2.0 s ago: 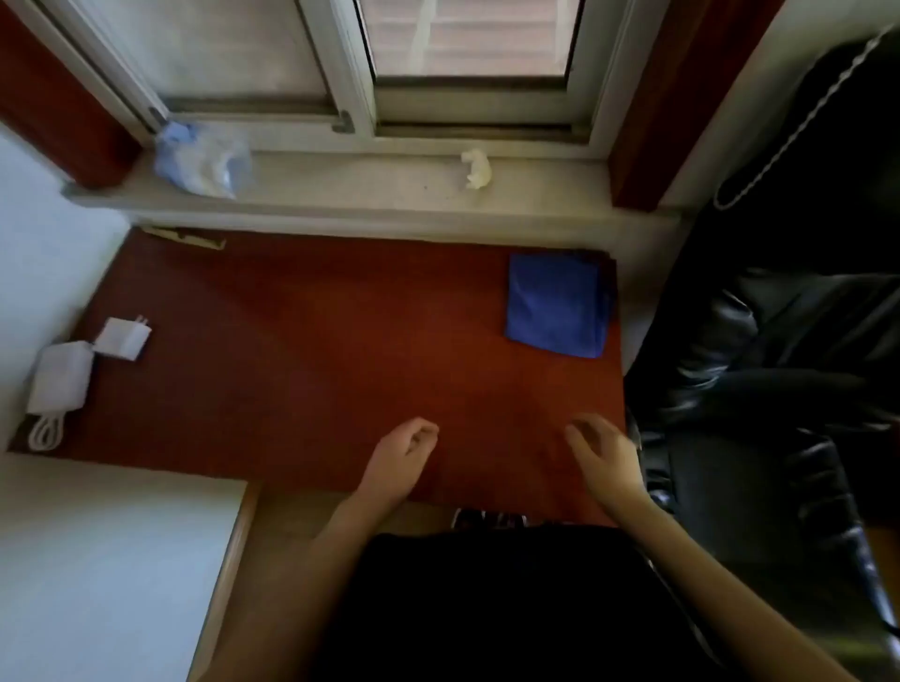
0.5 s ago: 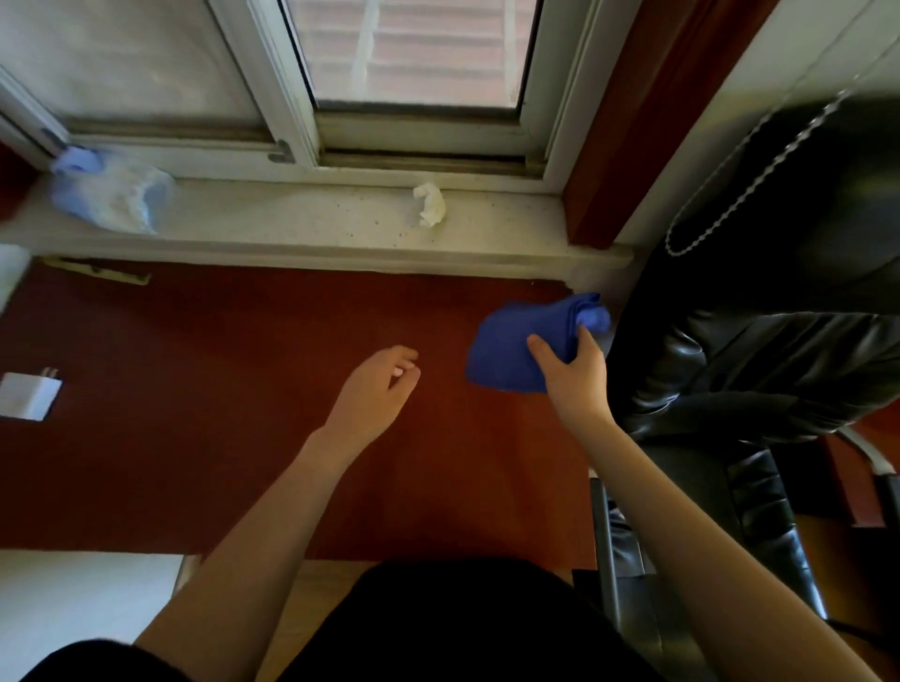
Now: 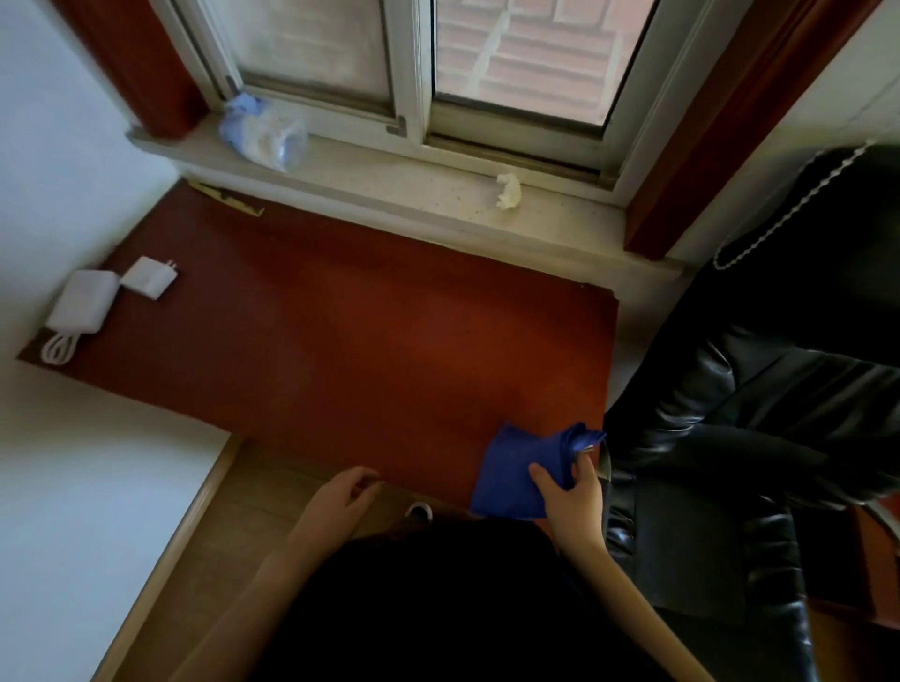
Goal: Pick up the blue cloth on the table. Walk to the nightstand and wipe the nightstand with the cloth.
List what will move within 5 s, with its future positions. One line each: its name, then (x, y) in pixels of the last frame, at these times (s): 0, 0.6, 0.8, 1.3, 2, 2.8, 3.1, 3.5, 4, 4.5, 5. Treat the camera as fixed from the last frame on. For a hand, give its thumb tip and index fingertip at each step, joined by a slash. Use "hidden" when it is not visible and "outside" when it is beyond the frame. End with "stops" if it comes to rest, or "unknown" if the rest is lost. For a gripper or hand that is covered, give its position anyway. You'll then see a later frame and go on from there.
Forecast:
folded blue cloth: (529, 470) (508, 579) outside outside outside outside outside outside outside outside outside
left hand: (381, 486)/(384, 478) (343, 472)/(358, 466) (301, 529)/(312, 528) outside outside outside outside outside outside (887, 564)/(850, 537) (875, 558)/(845, 535)
right hand: (535, 466)/(551, 444) (513, 578)/(536, 575) outside outside outside outside outside outside outside outside outside

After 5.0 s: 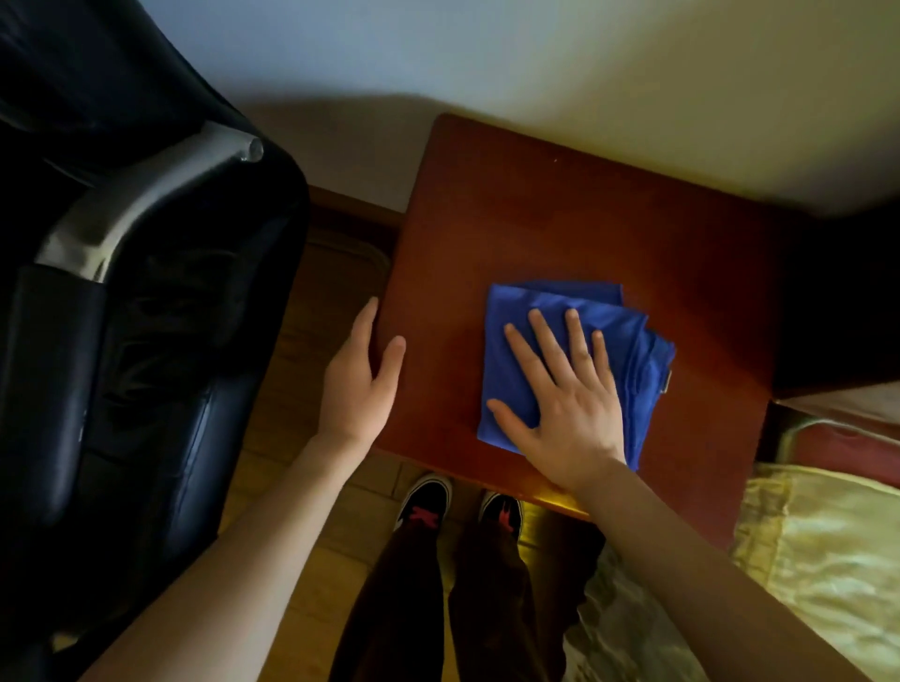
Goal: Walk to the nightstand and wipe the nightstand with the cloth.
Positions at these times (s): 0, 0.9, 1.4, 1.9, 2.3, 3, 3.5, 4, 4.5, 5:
folded blue cloth: (571, 374) (655, 240) (471, 207) (688, 251) (673, 286) (707, 268) (689, 442) (718, 248) (608, 375) (534, 399)
right hand: (495, 398)/(515, 329) (593, 255)/(621, 197) (395, 214)/(430, 157) (628, 265)/(658, 205) (609, 256)/(676, 230) (650, 275)/(694, 222) (626, 464)/(670, 411) (660, 232)/(709, 185) (538, 381)/(567, 313) (470, 417)/(486, 347)

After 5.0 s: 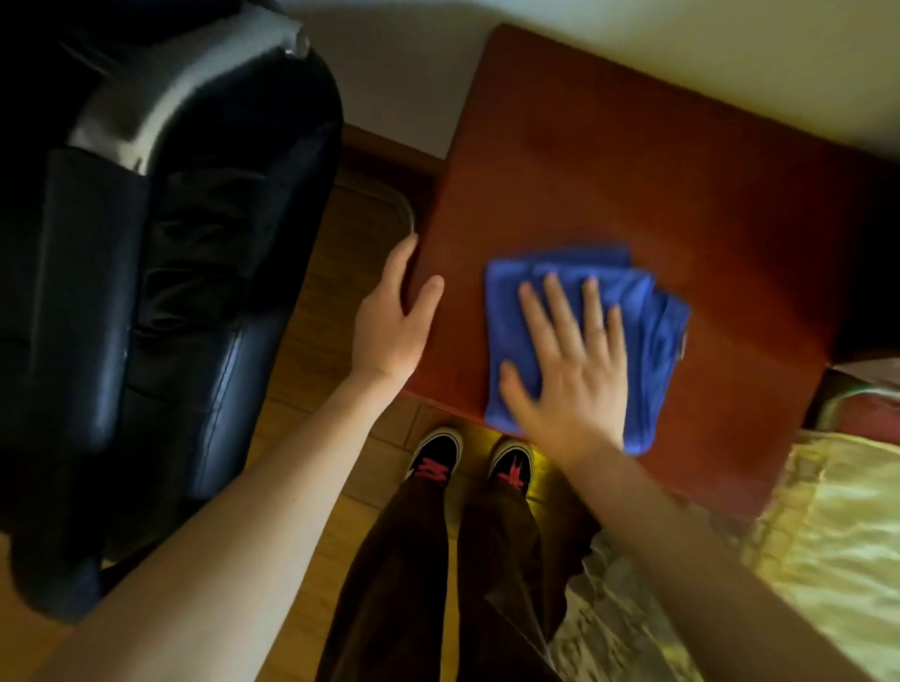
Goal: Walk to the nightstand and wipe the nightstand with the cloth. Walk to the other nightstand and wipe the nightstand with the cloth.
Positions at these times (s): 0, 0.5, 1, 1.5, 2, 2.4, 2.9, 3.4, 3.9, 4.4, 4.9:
folded blue cloth: (581, 349) (529, 127) (503, 375) (569, 219) (739, 446) (562, 334) (554, 327) (567, 332) hidden hidden hidden
left hand: (433, 275)/(413, 235) (409, 268)/(412, 235) (401, 272)/(411, 241) (425, 277)/(414, 236) (425, 275)/(417, 234) (425, 277)/(416, 234) (422, 297)/(404, 256) (399, 319)/(393, 291) unknown
right hand: (510, 365)/(532, 293) (458, 138)/(485, 67) (436, 380)/(454, 315) (503, 214)/(536, 150) (702, 413)/(776, 395) (491, 316)/(541, 260) (584, 364)/(672, 350) (567, 335)/(586, 349) unknown

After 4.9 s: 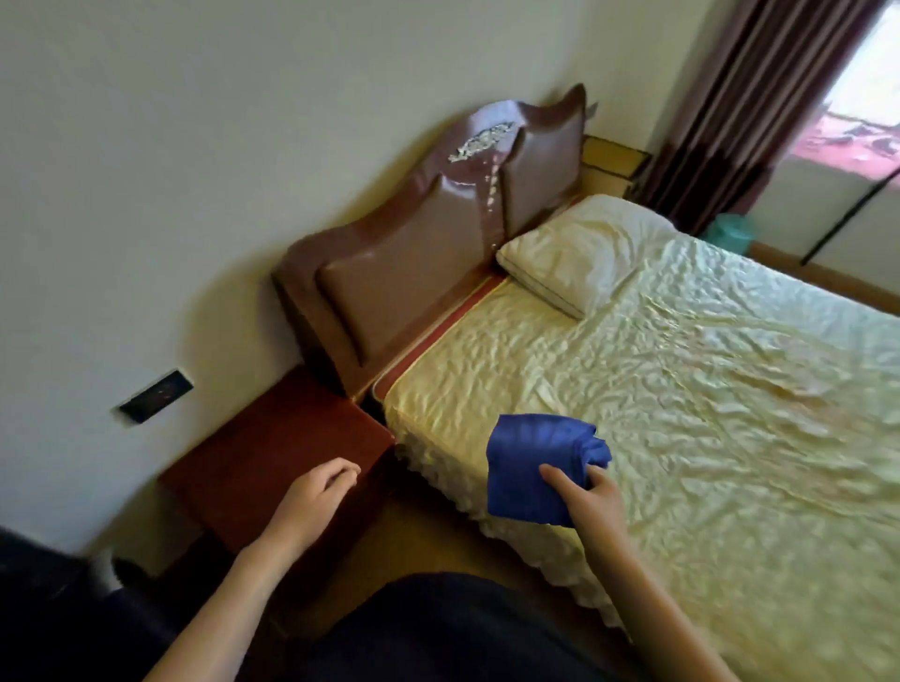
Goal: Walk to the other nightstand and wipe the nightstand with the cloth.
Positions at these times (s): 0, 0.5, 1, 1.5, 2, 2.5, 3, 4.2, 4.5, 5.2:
folded blue cloth: (543, 467) outside outside hidden hidden hidden outside outside outside outside
left hand: (351, 471)/(366, 473) outside outside outside outside outside outside outside outside outside
right hand: (543, 467)/(549, 468) outside outside unknown

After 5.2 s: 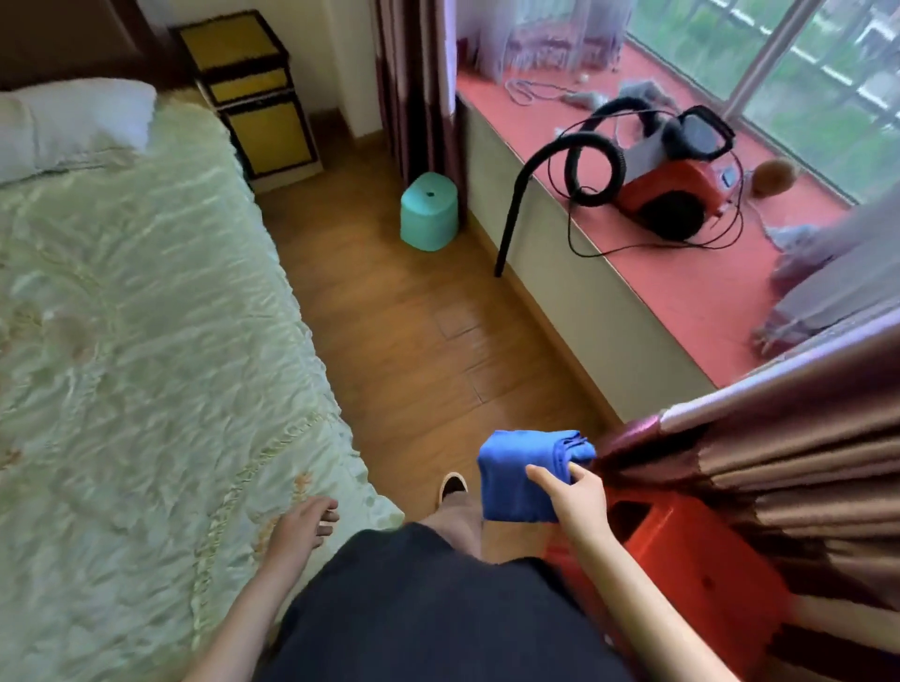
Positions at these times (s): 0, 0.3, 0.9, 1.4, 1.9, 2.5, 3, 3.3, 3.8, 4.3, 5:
folded blue cloth: (532, 472) (566, 341) (473, 141) (367, 67) (339, 22) outside (238, 32) (234, 27) (236, 23) (260, 48) (242, 56)
left hand: (329, 504)/(341, 513) (379, 343)/(393, 350) (336, 203)/(346, 206) (247, 158)/(255, 159) (206, 41)/(217, 52) outside/(175, 4) (193, 56)/(184, 69) stops
right hand: (531, 472)/(539, 486) (563, 337)/(569, 345) (469, 140)/(477, 145) (366, 68)/(377, 66) (337, 20)/(342, 21) outside (243, 31)/(248, 32) (233, 29)/(238, 18) (221, 27)/(225, 20) (250, 58)/(252, 47) (232, 69)/(228, 59)

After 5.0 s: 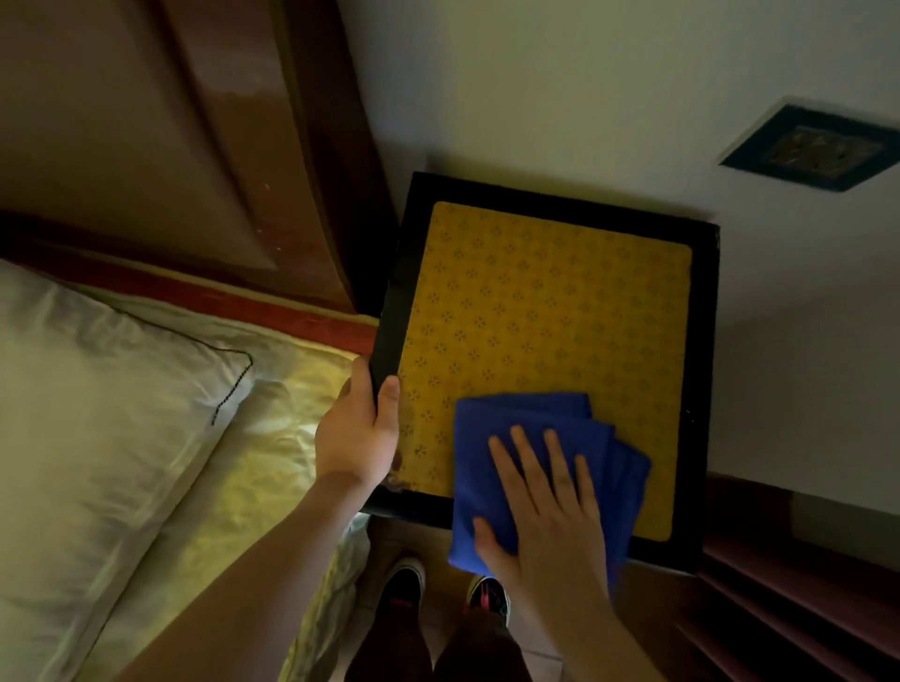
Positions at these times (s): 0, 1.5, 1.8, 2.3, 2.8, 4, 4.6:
folded blue cloth: (546, 487) (471, 383) (464, 426) (591, 287) (491, 476) (506, 456) (511, 517)
left hand: (391, 377)/(382, 369) (356, 374)/(379, 361) (352, 371)/(382, 358) (381, 377)/(388, 356) (354, 372)/(385, 374) (387, 415)/(378, 378) (354, 473)/(347, 428)
right hand: (481, 524)/(499, 445) (421, 403)/(429, 340) (406, 441)/(415, 377) (541, 290)/(556, 242) (430, 487)/(448, 425) (525, 497)/(610, 474) (511, 494)/(532, 489)

